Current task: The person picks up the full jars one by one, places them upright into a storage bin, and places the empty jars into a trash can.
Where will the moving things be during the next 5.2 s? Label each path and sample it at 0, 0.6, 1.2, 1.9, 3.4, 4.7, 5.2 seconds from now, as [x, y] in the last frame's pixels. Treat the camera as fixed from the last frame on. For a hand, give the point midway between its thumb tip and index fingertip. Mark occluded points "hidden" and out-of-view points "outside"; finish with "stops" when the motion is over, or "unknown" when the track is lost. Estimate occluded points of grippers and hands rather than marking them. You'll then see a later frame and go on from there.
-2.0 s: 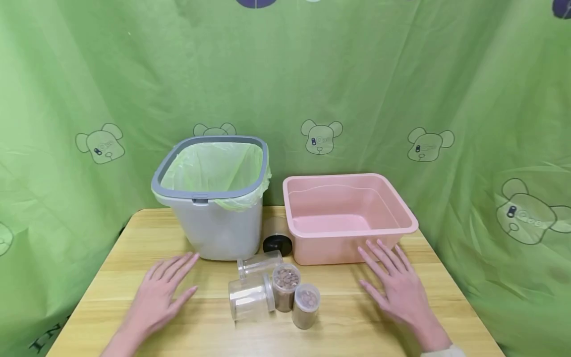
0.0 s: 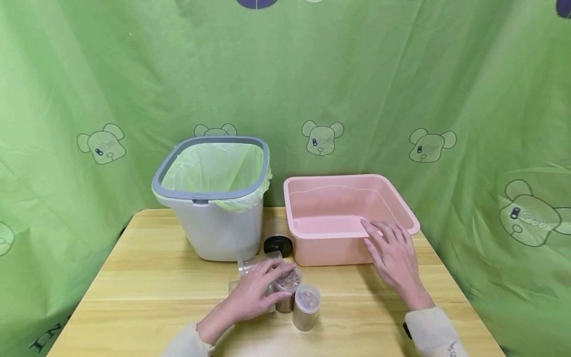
clear jar of brown pieces: [285, 289] [287, 273] [295, 246] [311, 204] [305, 198] [305, 208] [305, 211]
left hand: [308, 277] [307, 259] [313, 230] [331, 188] [321, 185] [320, 195] [321, 199]

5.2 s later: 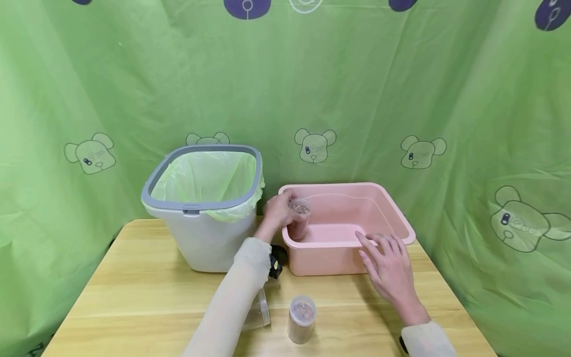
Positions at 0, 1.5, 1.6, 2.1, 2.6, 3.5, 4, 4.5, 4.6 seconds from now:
filled jar with frosted lid: [302, 319] [302, 319] [302, 319] [302, 319] [302, 319] [302, 320] [307, 308] [317, 278] [318, 272]
left hand: [315, 207] [311, 200] [312, 202] [327, 235] [332, 294] [327, 311] [332, 297] [339, 267] [339, 261]

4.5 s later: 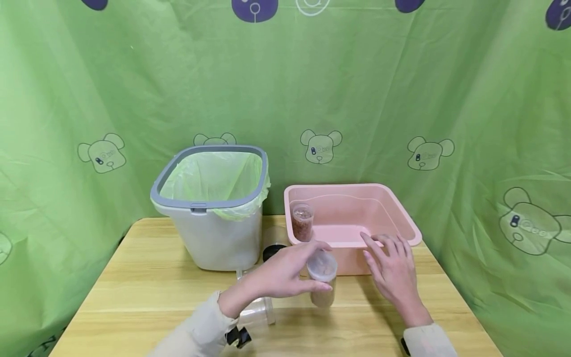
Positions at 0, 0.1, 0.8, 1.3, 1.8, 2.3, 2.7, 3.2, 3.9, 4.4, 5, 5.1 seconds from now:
filled jar with frosted lid: [322, 278] [323, 272] [325, 228] [320, 210] [313, 214] [311, 220] [309, 223] [310, 228] stops
left hand: [344, 266] [344, 261] [344, 213] [339, 195] [331, 199] [330, 208] [327, 214] [329, 221] [327, 224] [326, 227] [321, 226] [320, 226]

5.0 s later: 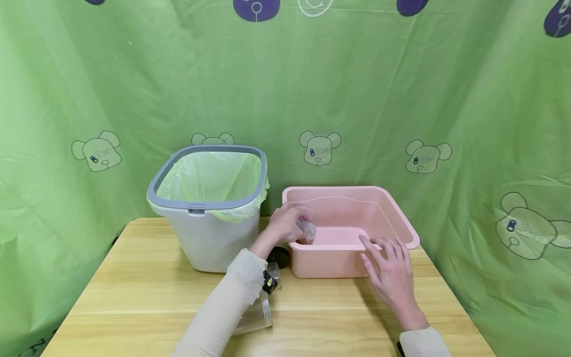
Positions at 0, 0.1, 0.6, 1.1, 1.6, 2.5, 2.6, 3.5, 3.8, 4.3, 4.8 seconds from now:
left hand: [319, 228] [318, 228] [320, 232] [320, 225] [323, 217] [277, 200] [260, 193] [177, 181] stops
right hand: [374, 244] [374, 244] [374, 244] [374, 245] [374, 244] [364, 246] [354, 249] [280, 285] [275, 298] [271, 304] [271, 306]

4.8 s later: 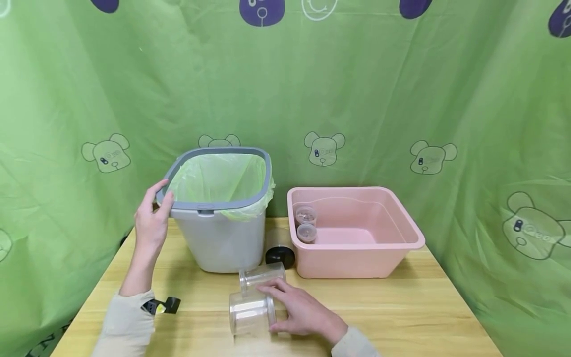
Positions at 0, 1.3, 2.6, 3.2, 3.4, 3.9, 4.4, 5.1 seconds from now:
wide empty clear jar: [252, 312] [260, 290] [262, 188] [239, 175] [233, 174] [237, 184] [236, 191] hidden
right hand: [277, 305] [285, 288] [291, 193] [266, 176] [259, 174] [247, 180] [246, 183] [246, 186]

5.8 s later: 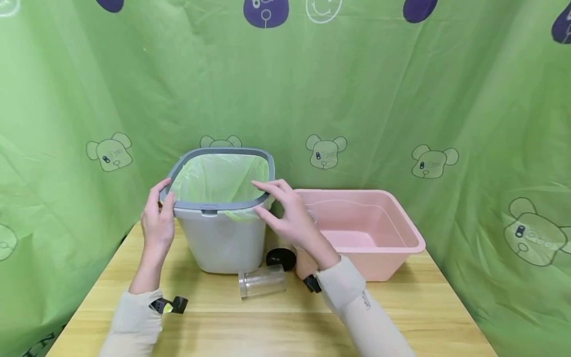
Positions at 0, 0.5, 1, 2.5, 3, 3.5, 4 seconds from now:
narrow empty clear jar: [261, 282] [261, 282] [262, 283] [257, 281] [257, 270] [257, 258] [260, 244]
right hand: [268, 195] [278, 263] [280, 279] [280, 279] [281, 270] [282, 258] [287, 246]

